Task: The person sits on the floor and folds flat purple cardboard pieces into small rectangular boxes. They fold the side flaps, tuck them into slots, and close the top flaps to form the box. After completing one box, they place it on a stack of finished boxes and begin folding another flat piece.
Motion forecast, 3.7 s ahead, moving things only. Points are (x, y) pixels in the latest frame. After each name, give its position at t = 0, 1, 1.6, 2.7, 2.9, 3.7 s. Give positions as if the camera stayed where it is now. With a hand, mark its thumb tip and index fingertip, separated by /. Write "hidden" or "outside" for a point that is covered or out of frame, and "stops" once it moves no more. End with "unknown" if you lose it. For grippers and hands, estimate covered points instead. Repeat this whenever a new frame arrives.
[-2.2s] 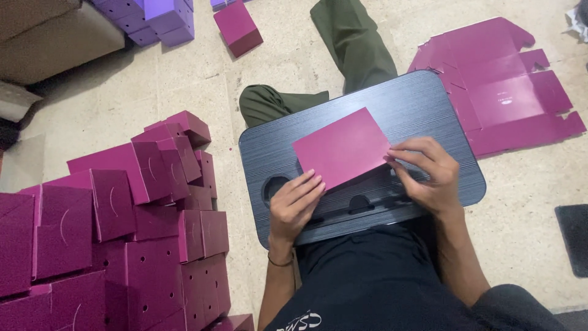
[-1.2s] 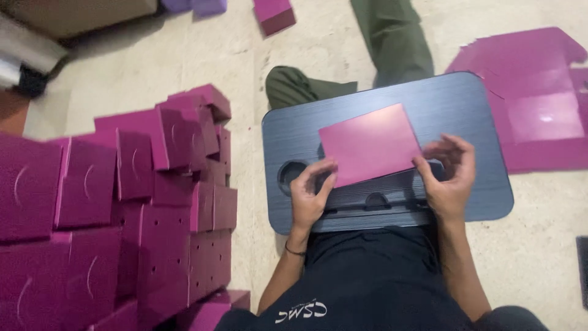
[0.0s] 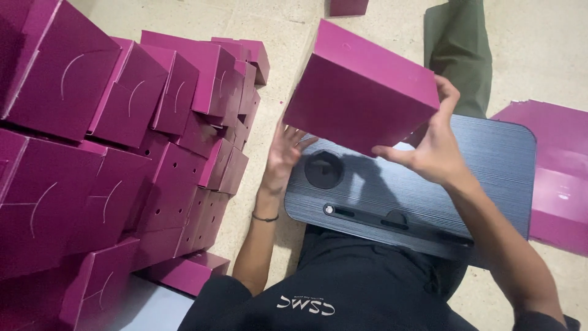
folded magenta cardboard box: (360, 89) (251, 49) (136, 18) (148, 11) stops
left hand: (293, 157)/(290, 113) (290, 132)/(283, 108) (341, 169)/(329, 150) (355, 167)/(347, 132) (386, 151)/(383, 112) (439, 130)/(429, 111)
right hand: (372, 158)/(398, 105) (277, 84)/(288, 25) (188, 65)/outside unknown

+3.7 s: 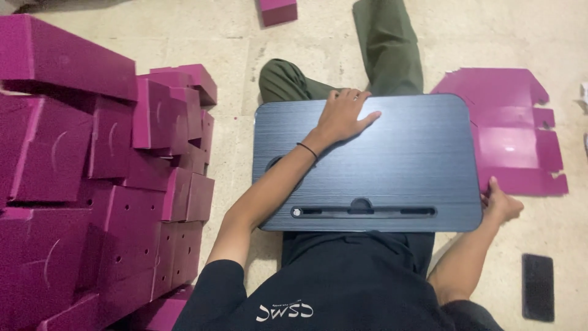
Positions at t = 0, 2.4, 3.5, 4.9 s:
flat magenta and white box blank: (505, 131) hidden (389, 170) (379, 169)
left hand: (380, 113)/(368, 96) (370, 113)/(368, 94) (352, 88)/(354, 91) (367, 125)/(368, 94)

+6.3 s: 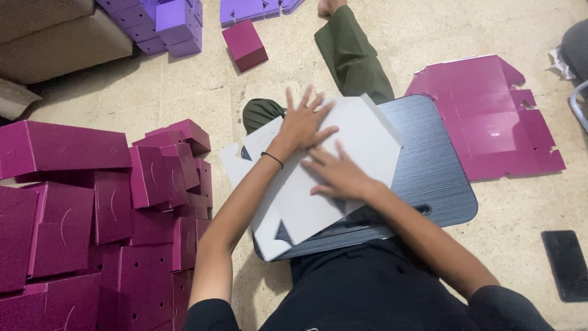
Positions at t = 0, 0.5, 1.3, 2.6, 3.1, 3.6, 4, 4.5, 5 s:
flat magenta and white box blank: (312, 173) (343, 176) (358, 209) (359, 225) stops
left hand: (340, 128)/(334, 104) (329, 146)/(335, 121) (340, 132)/(338, 119) (351, 143)/(333, 116) (334, 145)/(330, 116) (324, 146)/(323, 120) (336, 146)/(323, 123) (363, 143)/(355, 115) (383, 142)/(360, 118)
right hand: (307, 192)/(303, 159) (356, 145)/(361, 112) (366, 133)/(366, 119) (352, 144)/(364, 141) (371, 141)/(378, 133) (385, 141)/(386, 132) (384, 140)/(382, 136) stops

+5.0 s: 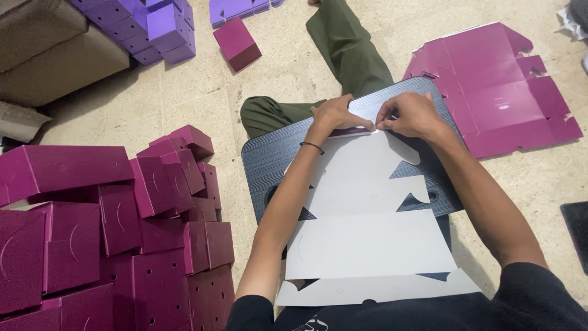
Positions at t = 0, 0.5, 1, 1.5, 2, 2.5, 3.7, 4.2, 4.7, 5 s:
left hand: (377, 128)/(353, 105) (374, 131)/(347, 106) (331, 137)/(316, 115) (321, 140)/(317, 114) (312, 141)/(311, 118) (316, 142)/(314, 118) (314, 142)/(314, 117) (313, 141)/(313, 117) (341, 139)/(334, 106) (358, 132)/(334, 108)
right hand: (381, 126)/(380, 122) (380, 123)/(381, 119) (381, 123)/(381, 120) (380, 123)/(381, 119) (365, 118)/(372, 116) (313, 139)/(316, 129) (354, 130)/(353, 124) (373, 128)/(370, 122) (378, 127)/(377, 121) (380, 127)/(379, 121)

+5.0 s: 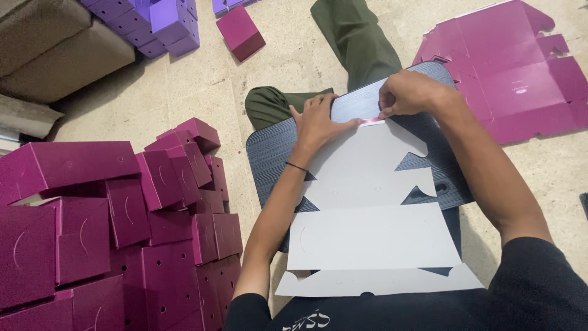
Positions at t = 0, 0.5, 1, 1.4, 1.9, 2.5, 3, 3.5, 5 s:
flat magenta and white box blank: (367, 205) (366, 205) (368, 202) (364, 190) (366, 169) (392, 152) (422, 107) (422, 110) (434, 121)
left hand: (361, 122)/(337, 97) (372, 118)/(343, 88) (362, 128)/(356, 117) (341, 110)/(337, 111) (315, 93)/(311, 92) (302, 101)/(308, 89) (322, 122)/(315, 103) (311, 116)/(319, 107) (344, 134)/(327, 95)
right hand: (385, 116)/(384, 110) (380, 119)/(382, 110) (371, 113)/(385, 103) (363, 98)/(383, 98) (370, 102)/(379, 91) (365, 80)/(368, 67) (353, 87)/(353, 84) (354, 107)/(350, 104) (364, 131)/(354, 129)

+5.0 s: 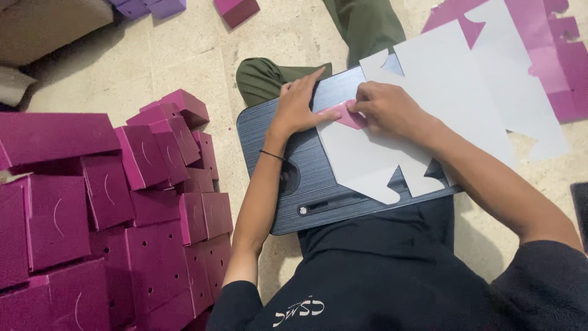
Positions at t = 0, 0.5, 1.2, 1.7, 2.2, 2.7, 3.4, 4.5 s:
flat magenta and white box blank: (439, 106) (437, 110) (437, 112) (441, 110) (445, 113) stops
left hand: (342, 116)/(326, 71) (328, 111)/(328, 79) (321, 111)/(327, 79) (333, 108)/(328, 80) (362, 99)/(355, 81) (363, 100)/(356, 79) (345, 107)/(337, 78) (389, 201)/(396, 187)
right hand: (364, 113)/(353, 111) (352, 113)/(352, 116) (366, 99)/(370, 105) (370, 101)/(384, 114) (373, 103)/(378, 114) (366, 94)/(385, 91) stops

